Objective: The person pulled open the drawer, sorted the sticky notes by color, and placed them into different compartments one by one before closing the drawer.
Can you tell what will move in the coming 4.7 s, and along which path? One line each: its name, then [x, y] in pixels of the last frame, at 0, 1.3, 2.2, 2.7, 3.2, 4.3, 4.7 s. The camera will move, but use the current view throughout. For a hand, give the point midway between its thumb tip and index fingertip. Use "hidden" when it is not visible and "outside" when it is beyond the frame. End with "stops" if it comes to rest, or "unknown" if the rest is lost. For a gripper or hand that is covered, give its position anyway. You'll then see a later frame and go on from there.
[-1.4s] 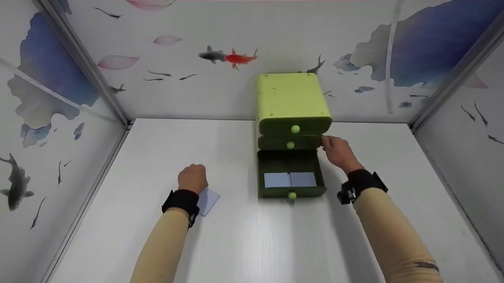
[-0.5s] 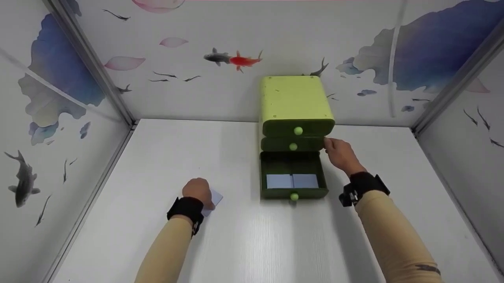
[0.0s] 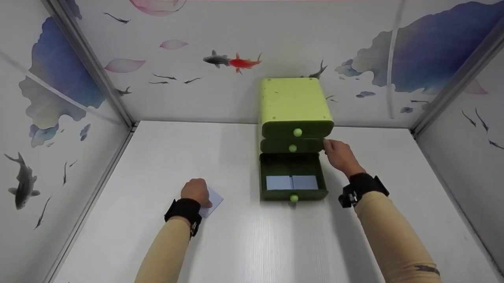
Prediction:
light blue sticky note pad: [210, 202] [217, 190] [247, 178] [273, 171] [285, 174] stops
left hand: [212, 198] [217, 176] [249, 163] [271, 161] [286, 166] [284, 173] [285, 177]

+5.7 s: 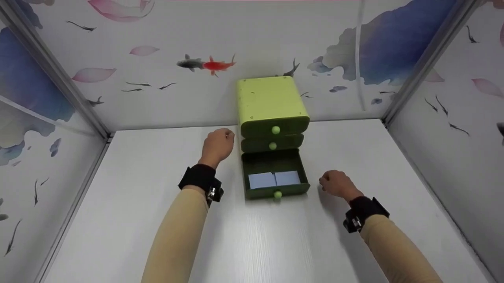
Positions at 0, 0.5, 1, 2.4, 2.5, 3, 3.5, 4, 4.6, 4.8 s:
green drawer with round knob: [276, 178] [276, 178] [276, 178] [273, 169] [273, 168] [272, 164] [271, 160] [271, 157] stops
left hand: [238, 137] [245, 129] [247, 125] [248, 128] [249, 128] [249, 129] [250, 129] [249, 131] [249, 126] [249, 126]
right hand: [324, 182] [314, 204] [286, 205] [281, 188] [280, 186] [278, 177] [276, 170] [275, 165] stops

